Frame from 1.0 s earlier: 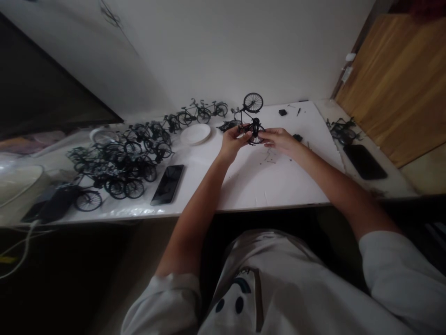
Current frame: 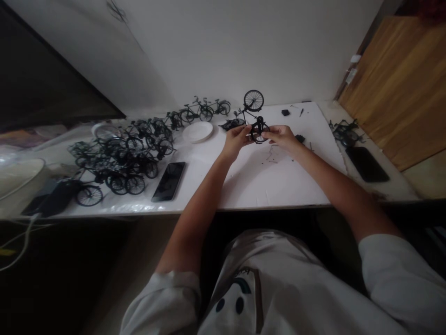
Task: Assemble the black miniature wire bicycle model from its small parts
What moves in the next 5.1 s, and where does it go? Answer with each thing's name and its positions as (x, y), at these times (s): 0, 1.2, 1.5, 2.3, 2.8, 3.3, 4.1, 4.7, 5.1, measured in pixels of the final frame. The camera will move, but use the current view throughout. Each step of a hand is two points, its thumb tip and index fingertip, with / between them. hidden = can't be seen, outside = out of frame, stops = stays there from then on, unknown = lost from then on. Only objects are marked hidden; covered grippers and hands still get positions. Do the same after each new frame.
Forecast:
black miniature bicycle model: (254, 118) (249, 117) (248, 116) (247, 116) (244, 115) (247, 118) stops
right hand: (259, 134)/(262, 133) (268, 116)/(269, 125) (315, 74)/(292, 98) unknown

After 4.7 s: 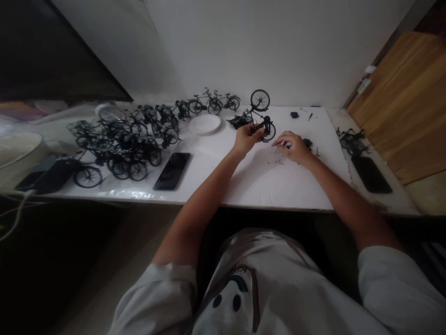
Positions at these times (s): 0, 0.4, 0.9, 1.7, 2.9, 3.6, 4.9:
left hand: (266, 128)/(262, 128) (268, 128)/(262, 128) (268, 129)/(263, 129) (269, 129)/(263, 129) (266, 128)/(262, 128) (271, 133)/(269, 131) (276, 142)/(272, 131)
right hand: (277, 147)/(272, 147) (272, 149)/(270, 149) (274, 151)/(272, 153) (276, 153)/(275, 153) (273, 145)/(276, 147) (270, 144)/(274, 146) (276, 137)/(279, 138)

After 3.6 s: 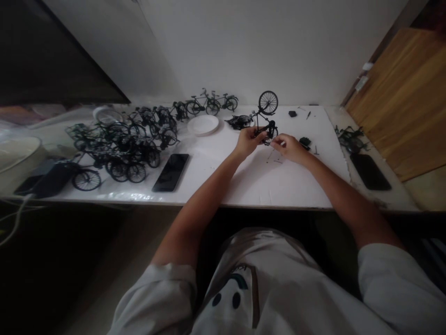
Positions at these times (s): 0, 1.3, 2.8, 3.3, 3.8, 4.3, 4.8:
left hand: (269, 132)/(267, 131) (275, 141)/(270, 131) (272, 134)/(269, 132) (269, 131)/(266, 131) stops
right hand: (269, 143)/(273, 145) (274, 136)/(277, 137) (272, 135)/(279, 140) (273, 137)/(276, 135) (275, 134)/(279, 134) (273, 139)/(271, 140) (272, 143)/(269, 142)

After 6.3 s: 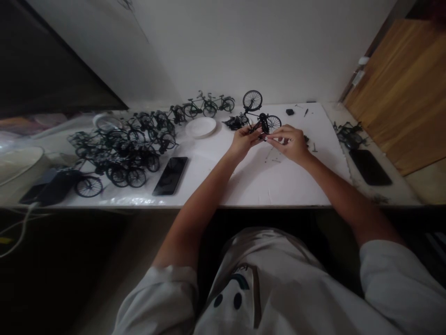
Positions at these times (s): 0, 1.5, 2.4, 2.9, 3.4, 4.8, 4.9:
left hand: (263, 129)/(260, 128) (268, 134)/(265, 128) (269, 138)/(267, 129) stops

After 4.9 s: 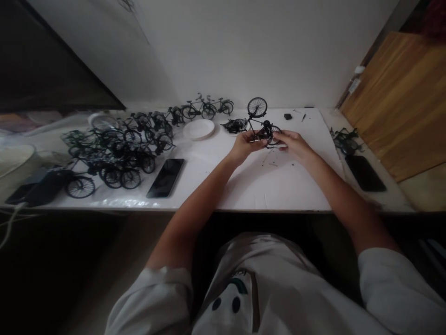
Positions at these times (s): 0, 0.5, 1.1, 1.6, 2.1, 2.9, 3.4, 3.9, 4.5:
black miniature bicycle model: (261, 124) (262, 124) (261, 123) (261, 122) (261, 122) (251, 118) (253, 119) stops
left hand: (268, 143)/(266, 134) (268, 143)/(267, 134) (269, 143)/(267, 134) (269, 143)/(266, 132) (269, 142)/(266, 133) (263, 136)/(258, 131) (264, 138)/(259, 130) stops
right hand: (271, 133)/(273, 136) (270, 132)/(274, 138) (270, 133)/(272, 136) (272, 133)/(273, 133) (271, 130)/(275, 135) (268, 164)/(272, 162) (276, 168)/(275, 168) (276, 170)/(273, 169) (273, 168)/(270, 169)

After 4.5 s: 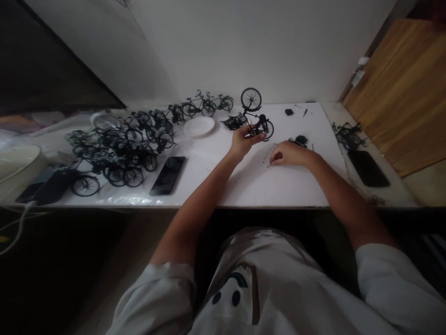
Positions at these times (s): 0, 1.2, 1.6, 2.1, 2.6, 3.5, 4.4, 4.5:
black miniature bicycle model: (255, 116) (261, 119) (262, 118) (261, 118) (261, 119) (264, 120) stops
right hand: (273, 164)/(270, 165) (270, 135)/(271, 135) (270, 135)/(271, 136) (273, 135)/(271, 136) (272, 135)/(270, 135) (272, 131)/(279, 140) (270, 132)/(281, 147) (271, 131)/(281, 146)

